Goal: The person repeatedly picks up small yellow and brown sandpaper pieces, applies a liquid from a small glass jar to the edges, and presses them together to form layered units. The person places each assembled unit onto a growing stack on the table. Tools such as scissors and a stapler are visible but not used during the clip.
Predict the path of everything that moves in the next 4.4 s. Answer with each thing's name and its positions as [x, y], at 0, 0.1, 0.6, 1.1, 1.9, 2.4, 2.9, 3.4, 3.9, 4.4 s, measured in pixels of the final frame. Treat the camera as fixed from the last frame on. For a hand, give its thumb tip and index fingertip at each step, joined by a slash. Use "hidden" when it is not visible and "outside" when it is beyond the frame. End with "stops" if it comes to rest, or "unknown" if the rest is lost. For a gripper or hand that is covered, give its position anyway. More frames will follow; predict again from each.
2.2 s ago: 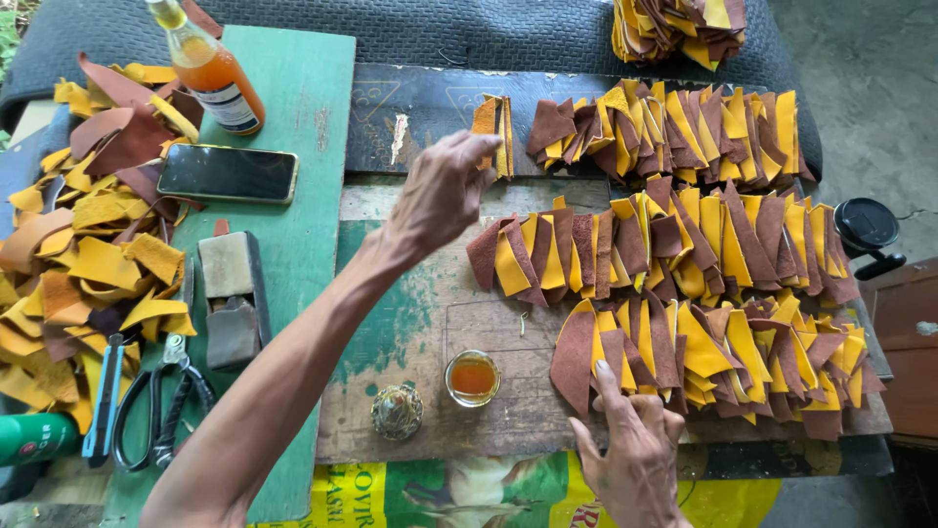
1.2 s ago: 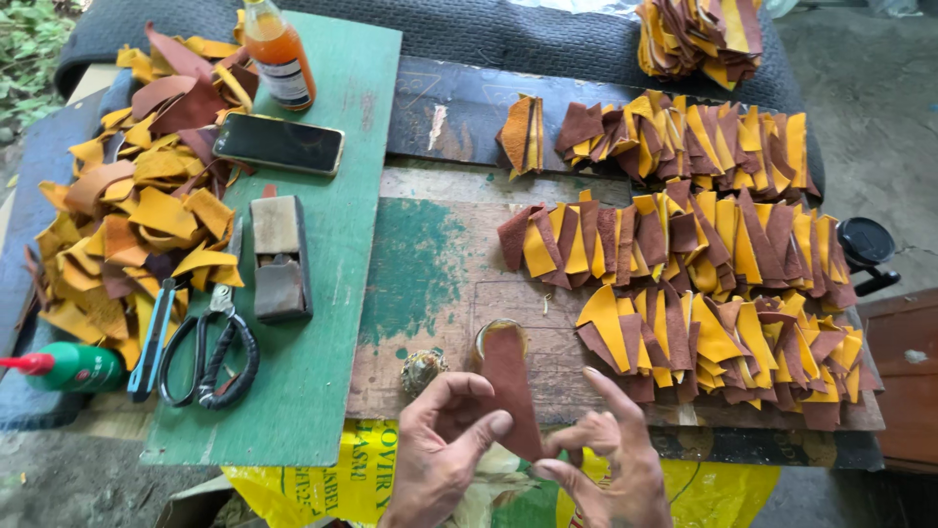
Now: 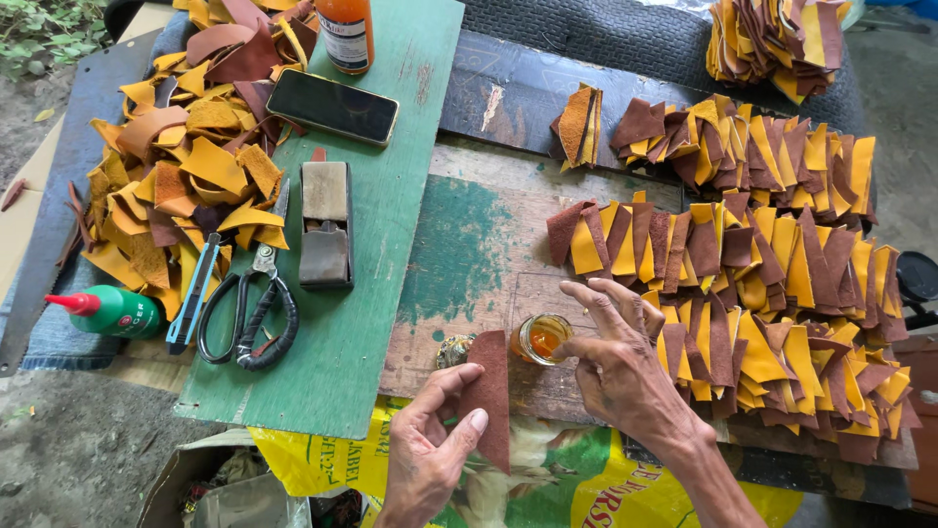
long brown leather piece: [488, 396] [490, 395] [523, 420] [547, 427] [532, 395] [532, 395] [510, 379] [512, 375] [502, 360] [512, 368]
left hand: [483, 416]/[479, 370] [486, 416]/[480, 370] [512, 438]/[518, 368] [535, 441]/[543, 372] [528, 418]/[525, 346] [527, 414]/[524, 342] [502, 402]/[499, 342] [513, 411]/[506, 332] [509, 395]/[493, 319] [516, 400]/[502, 326]
right hand: [590, 367]/[557, 357] [591, 367]/[558, 357] [572, 392]/[570, 358] [572, 407]/[573, 356] [561, 461]/[555, 404] [562, 449]/[555, 385] [561, 374]/[551, 363] [551, 419]/[542, 362] [536, 461]/[534, 404] [527, 460]/[540, 398]

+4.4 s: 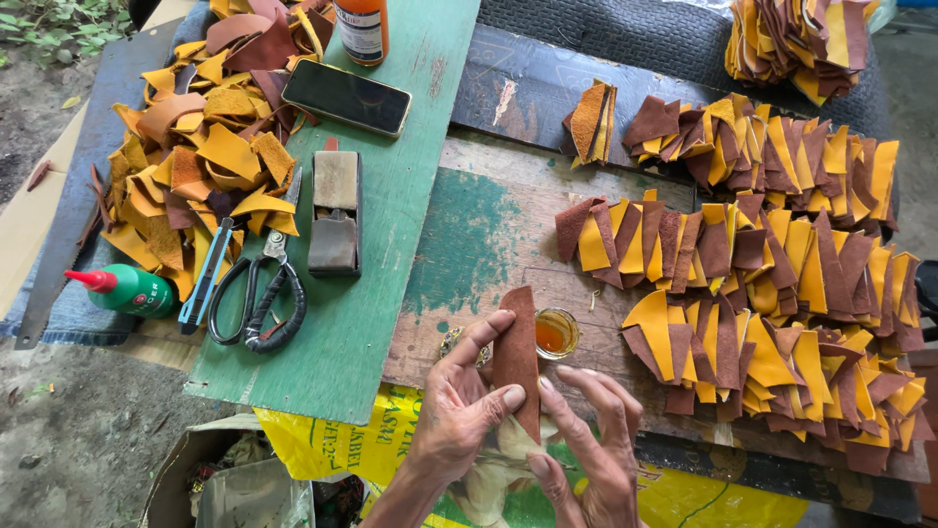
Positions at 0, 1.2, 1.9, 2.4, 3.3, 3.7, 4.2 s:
long brown leather piece: [517, 358] [562, 395] [596, 119] [592, 114] [582, 121] stops
tapered yellow leather piece: [651, 326] [651, 326] [651, 326] [651, 326] [646, 335] [631, 368] [487, 360]
left hand: [521, 391]/[510, 317] [532, 407]/[560, 328] [589, 124]/[590, 95] [579, 122]/[581, 127] [599, 152]/[615, 122] [626, 379]/[667, 356] [503, 387]/[498, 346]
right hand: [529, 450]/[544, 389] [650, 367]/[629, 311] [694, 385]/[714, 349] [690, 355]/[720, 308] [668, 374]/[724, 310] [660, 409]/[666, 315] [597, 375]/[559, 358]

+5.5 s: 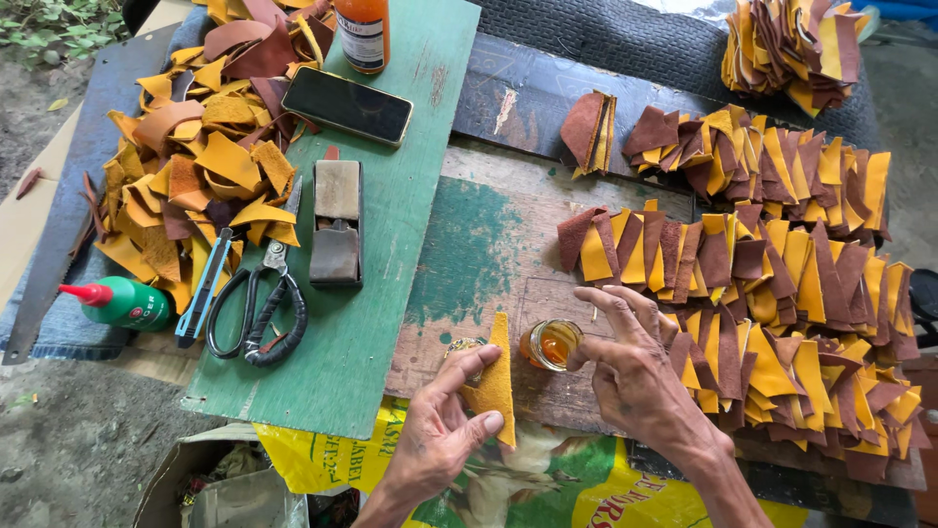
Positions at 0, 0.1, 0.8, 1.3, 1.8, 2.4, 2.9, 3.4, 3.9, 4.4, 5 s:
tapered yellow leather piece: [494, 384] [501, 384] [544, 417] [549, 415] [547, 400] [543, 390] [530, 375] [522, 366] [530, 255] [596, 133] [598, 135]
left hand: [504, 418]/[499, 352] [511, 421]/[507, 355] [535, 456]/[551, 374] [542, 453]/[556, 370] [544, 437]/[551, 358] [543, 426]/[545, 349] [542, 412]/[531, 330] [535, 401]/[520, 322] [534, 290]/[520, 226] [594, 147]/[605, 110] [585, 151]/[599, 116]
right hand: [612, 373]/[575, 367] [610, 372]/[565, 357] [571, 399]/[582, 346] [578, 414]/[575, 359] [579, 441]/[575, 378] [572, 456]/[565, 393] [561, 464]/[558, 415] [592, 458]/[567, 424] [683, 435]/[641, 394] [672, 425]/[665, 401] [667, 420]/[669, 392]

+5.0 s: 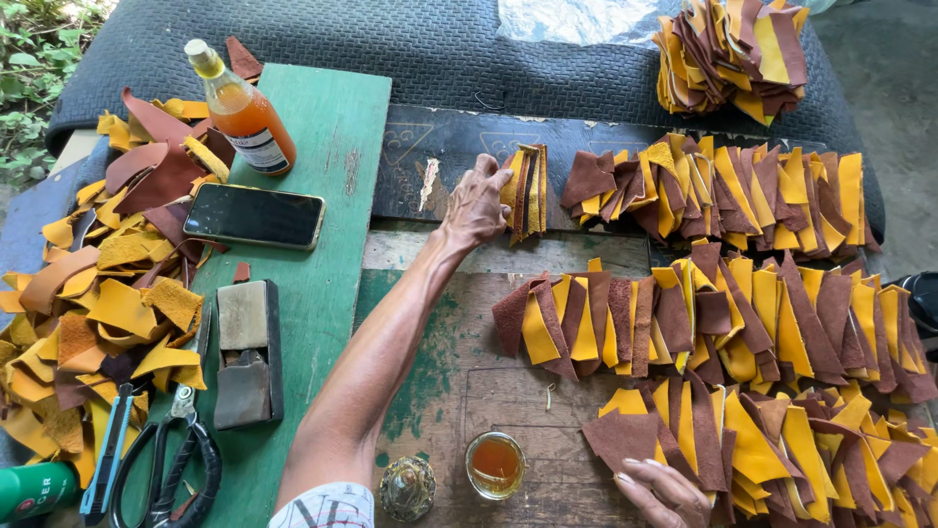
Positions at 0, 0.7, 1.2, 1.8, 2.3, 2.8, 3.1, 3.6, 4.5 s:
wide brown leather piece: [621, 440] [621, 440] [655, 486] [624, 473] outside outside [453, 526] outside outside
left hand: [503, 209]/[509, 170] [491, 182]/[486, 137] [621, 505]/[662, 425] [612, 522]/[634, 454] outside outside outside outside outside/[433, 513]
right hand: [628, 512]/[626, 478] [713, 501]/[733, 465] [701, 480]/[707, 417] [692, 485]/[696, 415] [594, 518]/[552, 501] [517, 505]/[485, 500] [519, 500]/[486, 499] outside outside

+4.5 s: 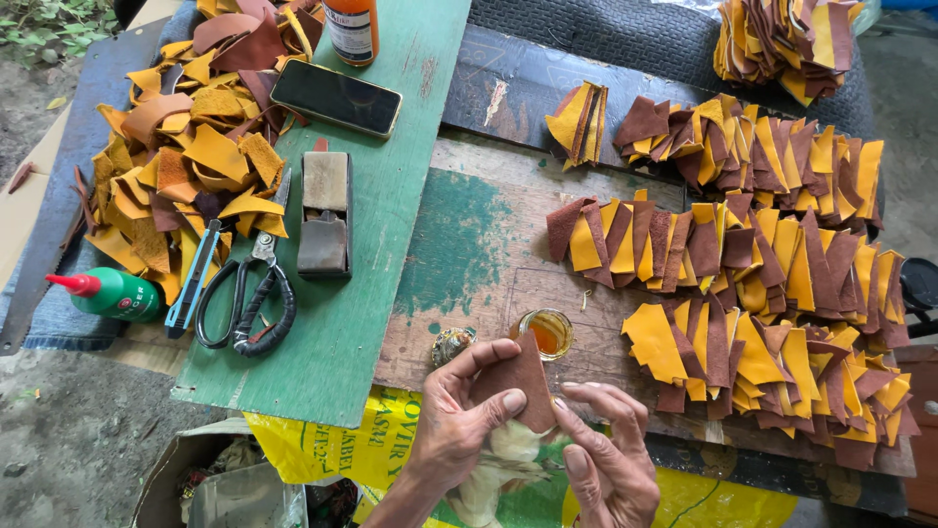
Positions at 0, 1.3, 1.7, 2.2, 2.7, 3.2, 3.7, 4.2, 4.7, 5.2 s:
wide brown leather piece: [519, 383] [573, 121] [564, 126] [572, 116] [560, 113] stops
notched yellow leather piece: [654, 342] [654, 342] [654, 342] [654, 342] [654, 342] [676, 328] [648, 357] [459, 329] [479, 352] [506, 374]
left hand: [523, 399]/[516, 351] [566, 126]/[565, 102] [559, 121]/[565, 100] [566, 117]/[566, 108] [615, 148]/[628, 107] [614, 258]/[627, 211] [598, 346]/[647, 307] [465, 339]/[467, 303] [482, 361]/[481, 320] [506, 388]/[512, 332]
right hand: [566, 445]/[558, 404] [679, 352]/[653, 330] [655, 398]/[640, 366] [742, 350]/[759, 325] [660, 356]/[718, 283] [673, 350]/[744, 286] [684, 346]/[713, 283] [578, 361]/[536, 330] [588, 363]/[555, 354] [574, 358]/[559, 337]

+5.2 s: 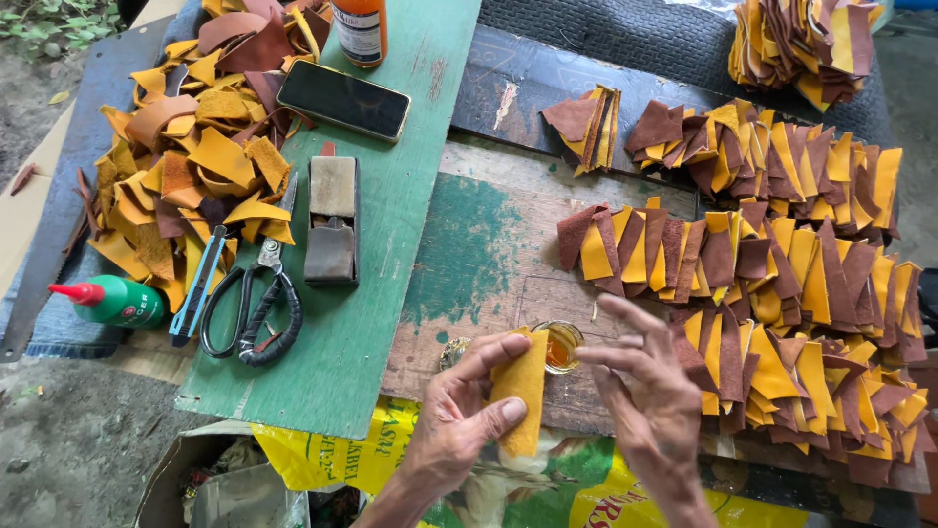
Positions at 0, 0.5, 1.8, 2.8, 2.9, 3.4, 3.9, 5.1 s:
notched yellow leather piece: [519, 389] [543, 394] [520, 360] [578, 121] stops
angular brown leather piece: [689, 352] [689, 352] [689, 352] [689, 352] [689, 352] [689, 352] [689, 352] [507, 432]
left hand: [520, 407]/[526, 347] [549, 414]/[549, 350] [531, 375]/[519, 316] [578, 121]/[585, 99] [574, 123]/[583, 101] [574, 127]/[574, 113] [573, 103]/[576, 84] [524, 458]/[525, 402]
right hand: [589, 375]/[575, 354] [575, 397]/[579, 344] [568, 457]/[568, 415] [670, 407]/[668, 381] [674, 407]/[672, 380] [766, 380]/[770, 352] [733, 377]/[768, 322] [607, 384]/[576, 368]

